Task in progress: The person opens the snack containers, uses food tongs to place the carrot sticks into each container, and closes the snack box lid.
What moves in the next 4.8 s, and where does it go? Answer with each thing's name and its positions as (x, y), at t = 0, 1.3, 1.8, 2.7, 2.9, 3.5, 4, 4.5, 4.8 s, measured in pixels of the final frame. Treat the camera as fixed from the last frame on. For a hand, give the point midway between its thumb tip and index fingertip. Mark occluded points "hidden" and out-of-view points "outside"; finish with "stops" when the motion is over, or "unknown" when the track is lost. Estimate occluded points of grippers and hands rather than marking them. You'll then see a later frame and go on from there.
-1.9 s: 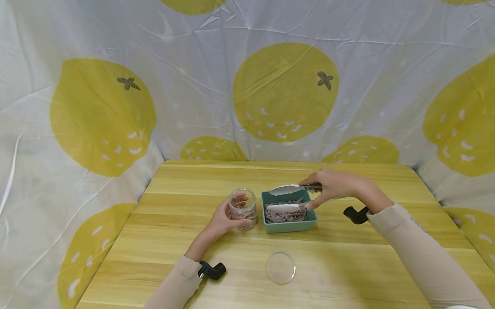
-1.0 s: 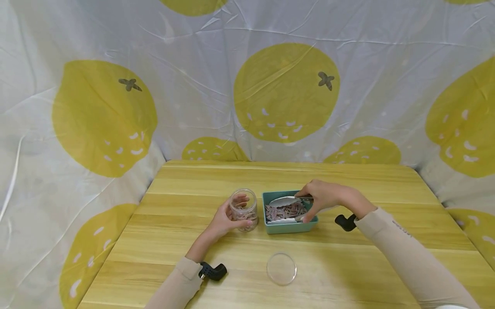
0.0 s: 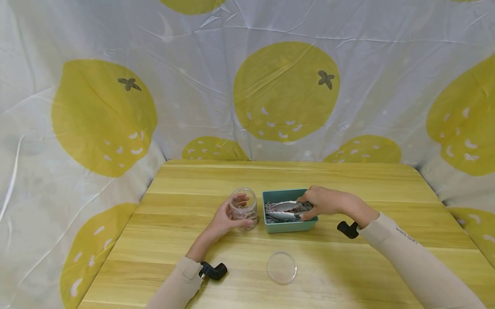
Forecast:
metal tongs with white tips: (296, 210) (304, 196) (297, 186) (270, 190) (269, 192) (268, 194) (284, 188) (300, 196) (299, 204)
bunch of purplish carrot sticks: (278, 211) (281, 196) (271, 184) (244, 192) (244, 194) hidden hidden hidden hidden
right hand: (294, 211) (304, 199) (297, 188) (269, 193) (268, 194) (266, 196) (282, 189) (298, 197) (298, 202)

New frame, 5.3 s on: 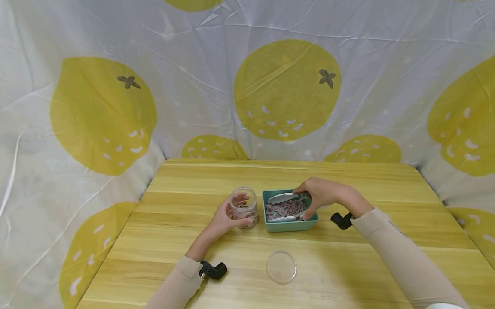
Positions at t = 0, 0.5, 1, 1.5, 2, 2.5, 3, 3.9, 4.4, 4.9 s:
metal tongs with white tips: (296, 207) (295, 208) (296, 208) (296, 206) (300, 203) (303, 201) (306, 195) (286, 183) (275, 183) (268, 185)
bunch of purplish carrot sticks: hidden hidden (280, 209) (278, 207) (279, 203) (278, 200) (280, 193) (257, 182) (249, 187) (244, 192)
right hand: (293, 206) (292, 209) (291, 210) (291, 208) (297, 204) (302, 204) (304, 197) (285, 184) (273, 186) (267, 189)

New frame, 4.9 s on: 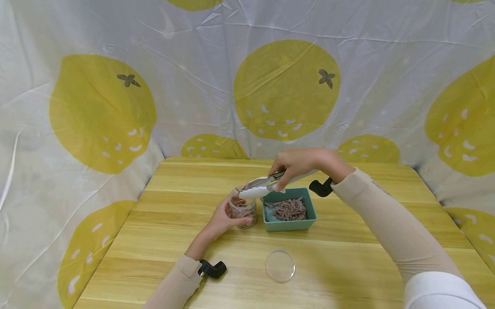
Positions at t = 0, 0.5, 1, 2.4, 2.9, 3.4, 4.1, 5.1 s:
metal tongs with white tips: (268, 184) (263, 187) (258, 188) (278, 187) (284, 192) (283, 191) (275, 187) (309, 195)
right hand: (267, 188) (263, 193) (262, 194) (277, 189) (282, 194) (281, 191) (274, 189) (309, 196)

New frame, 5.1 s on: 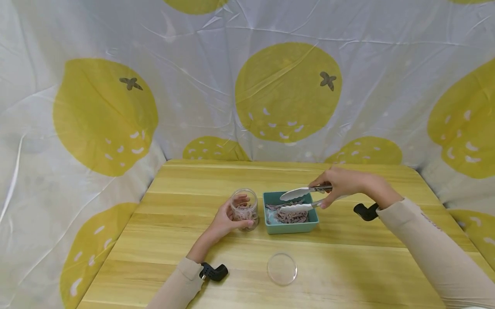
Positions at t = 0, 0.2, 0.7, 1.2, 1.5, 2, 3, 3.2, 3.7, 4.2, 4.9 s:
metal tongs with white tips: (310, 197) (311, 201) (308, 204) (306, 207) (305, 208) (305, 208) (308, 200) (308, 197) (305, 188) (298, 179) (275, 181)
bunch of purplish carrot sticks: hidden hidden hidden hidden (288, 214) (286, 212) (283, 201) (281, 198) (279, 189) (271, 180) (247, 183)
right hand: (310, 198) (310, 200) (307, 205) (305, 209) (303, 210) (303, 209) (306, 200) (306, 197) (304, 189) (297, 180) (274, 181)

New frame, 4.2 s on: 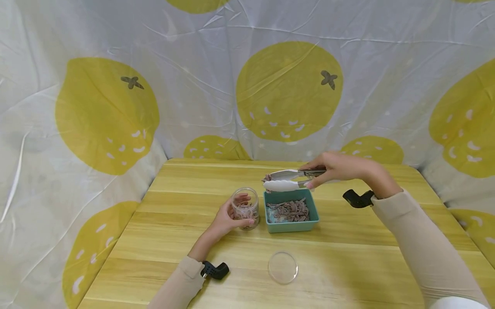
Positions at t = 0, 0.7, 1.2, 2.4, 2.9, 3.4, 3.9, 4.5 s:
metal tongs with white tips: (299, 179) (276, 180) (270, 186) (265, 188) (285, 181) (308, 191) (314, 199) (313, 203)
bunch of purplish carrot sticks: (271, 179) (248, 182) (243, 191) hidden hidden hidden hidden hidden
right hand: (298, 180) (275, 180) (268, 188) (264, 189) (283, 181) (307, 191) (313, 198) (311, 204)

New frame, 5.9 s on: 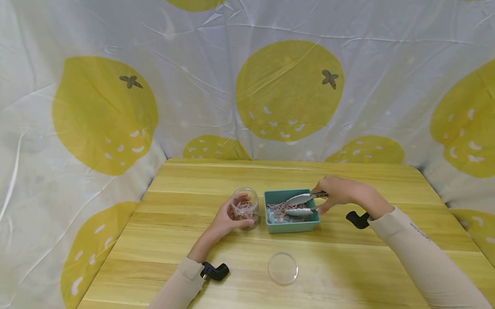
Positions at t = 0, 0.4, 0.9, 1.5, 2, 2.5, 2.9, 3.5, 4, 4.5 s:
metal tongs with white tips: (312, 203) (311, 203) (313, 203) (310, 204) (309, 204) (310, 201) (311, 193) (298, 181) (282, 182) (276, 186)
bunch of purplish carrot sticks: hidden hidden hidden (290, 209) (286, 207) (283, 204) (283, 194) (267, 185) (251, 187) (246, 193)
right hand: (310, 205) (308, 205) (311, 205) (307, 207) (307, 205) (308, 202) (310, 195) (297, 183) (281, 184) (275, 189)

